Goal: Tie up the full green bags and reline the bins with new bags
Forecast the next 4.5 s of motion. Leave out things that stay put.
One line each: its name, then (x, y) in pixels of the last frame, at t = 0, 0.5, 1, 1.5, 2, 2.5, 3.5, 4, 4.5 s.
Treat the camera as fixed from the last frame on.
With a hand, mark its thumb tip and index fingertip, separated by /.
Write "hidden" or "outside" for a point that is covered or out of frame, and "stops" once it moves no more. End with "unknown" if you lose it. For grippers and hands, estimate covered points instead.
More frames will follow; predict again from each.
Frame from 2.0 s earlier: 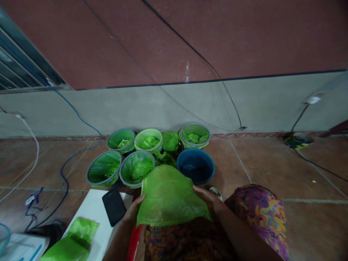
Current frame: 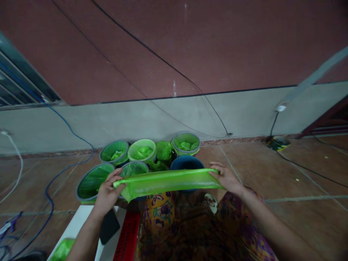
green plastic bin bag: (169, 181) (160, 194) (161, 200) (163, 202) (164, 181) (184, 166) (192, 173) (189, 173) (188, 168)
left hand: (127, 183)/(126, 182) (119, 195)/(118, 196) (138, 206)/(138, 200) (147, 203)/(146, 202) (137, 180)/(137, 177) (170, 157)/(171, 157) (180, 163)/(182, 166) (185, 158)/(183, 155) (177, 164)/(181, 165)
right hand: (209, 172)/(208, 173) (201, 179)/(198, 176) (184, 192)/(182, 189) (179, 189)/(177, 194) (191, 180)/(190, 177) (199, 166)/(196, 164) (201, 176)/(199, 175) (190, 167)/(191, 168) unknown

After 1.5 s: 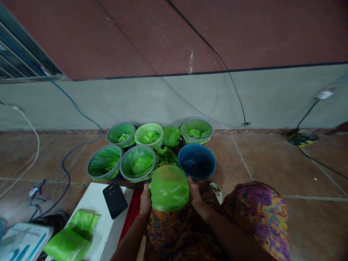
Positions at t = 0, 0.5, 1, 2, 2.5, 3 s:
green plastic bin bag: (169, 188) (171, 169) (194, 154) (201, 162) (198, 162) (197, 157)
left hand: (154, 188)/(153, 186) (144, 165)/(144, 163) (179, 144)/(180, 144) (189, 151)/(190, 154) (195, 146)/(192, 142) (186, 152)/(189, 153)
right hand: (186, 177)/(184, 182) (199, 169)/(198, 166) (209, 156)/(206, 154) (210, 166)/(209, 165) (199, 156)/(200, 157) unknown

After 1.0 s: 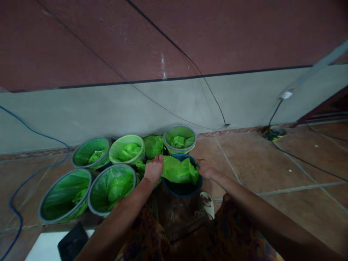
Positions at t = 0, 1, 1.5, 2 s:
green plastic bin bag: (178, 170) (187, 178) (184, 178) (183, 172)
left hand: (160, 162)/(162, 161) (173, 166)/(175, 169) (179, 160)/(176, 155) (170, 168)/(174, 168)
right hand: (196, 169)/(192, 166) (198, 181)/(196, 180) (185, 170)/(186, 172) unknown

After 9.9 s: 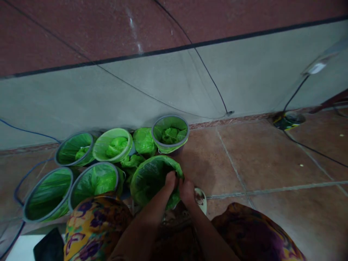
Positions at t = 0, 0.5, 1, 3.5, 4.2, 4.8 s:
green plastic bin bag: (155, 181) (164, 178) (175, 175) (165, 188) stops
blue plastic bin: (157, 184) (166, 180) (175, 176) (165, 188) stops
right hand: (182, 179)/(181, 174) (186, 190)/(186, 186) (197, 174)/(200, 170) (167, 169)/(166, 171) (180, 163)/(180, 163) (173, 162)/(171, 159)

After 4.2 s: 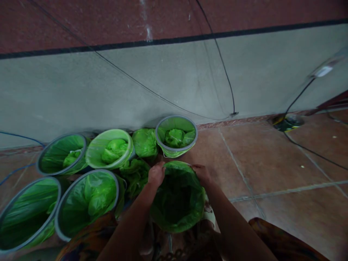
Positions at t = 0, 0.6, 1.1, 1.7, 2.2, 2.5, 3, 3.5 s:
grey bin rim ring: (177, 133) (177, 133) (177, 133) (177, 133) (177, 131) (172, 168) (173, 192) (173, 194)
left hand: (164, 168)/(165, 165) (171, 165)/(173, 162) (162, 176)/(156, 163) (164, 169)/(161, 161) (149, 165)/(148, 158) (133, 159)/(141, 162) (145, 181)/(146, 182) (147, 185)/(146, 186)
right hand: (190, 168)/(189, 169) (182, 167)/(179, 164) (194, 177)/(194, 175) (187, 154)/(187, 156) (193, 140)/(194, 145) (201, 170)/(201, 171) (199, 183)/(200, 184) (199, 182)/(201, 185)

